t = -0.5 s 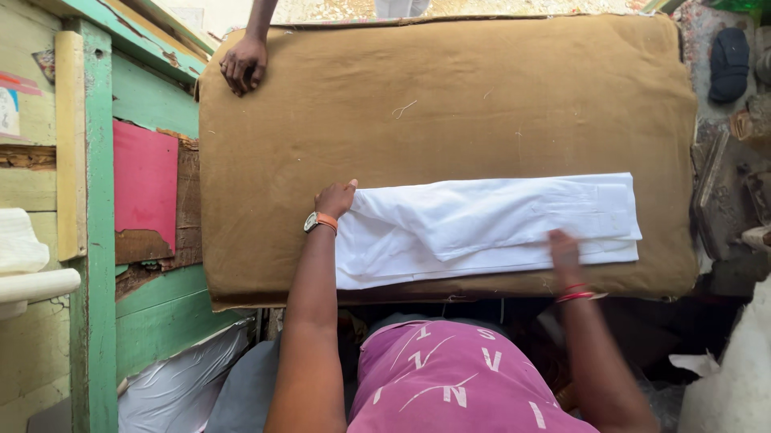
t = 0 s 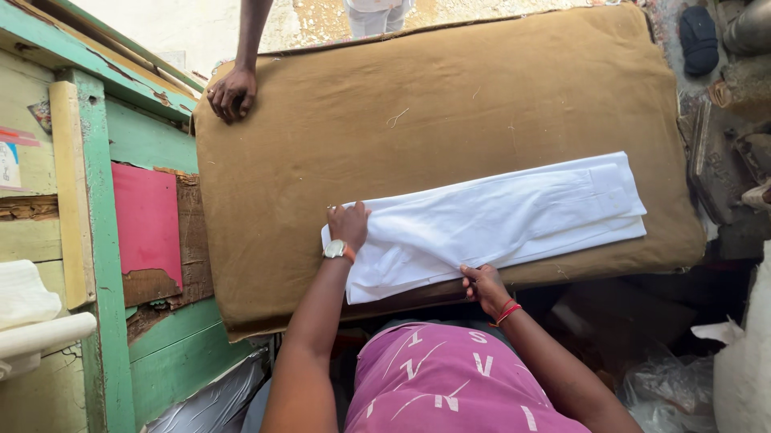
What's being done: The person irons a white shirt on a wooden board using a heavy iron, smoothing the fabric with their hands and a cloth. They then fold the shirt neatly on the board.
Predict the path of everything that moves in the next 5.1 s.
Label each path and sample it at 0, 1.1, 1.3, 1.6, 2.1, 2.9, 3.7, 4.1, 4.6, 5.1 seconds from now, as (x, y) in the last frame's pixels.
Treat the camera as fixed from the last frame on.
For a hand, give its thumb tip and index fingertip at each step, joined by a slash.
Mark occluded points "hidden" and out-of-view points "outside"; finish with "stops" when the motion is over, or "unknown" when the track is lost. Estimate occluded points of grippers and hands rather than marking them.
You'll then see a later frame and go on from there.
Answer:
white collared shirt: (484, 226) (481, 235) (472, 231) (483, 232) (415, 259) (425, 233) (420, 237) (421, 227) (451, 196) (446, 197)
left hand: (369, 212)/(362, 213) (400, 208)/(382, 194) (498, 244)/(488, 217) (514, 237)/(486, 196) (520, 277)/(489, 234) (530, 288)/(526, 284) (399, 242)/(385, 218) (439, 265)/(407, 247) (351, 231)/(363, 206) (495, 272)/(497, 268)
right hand: (461, 266)/(466, 276) (587, 210)/(596, 183) (598, 203)/(622, 182) (614, 197)/(609, 191) (442, 211)/(422, 192) (475, 221)/(466, 191) (483, 197)/(483, 182) (471, 207)/(472, 207) (532, 239)/(526, 238) (519, 215)/(526, 219)

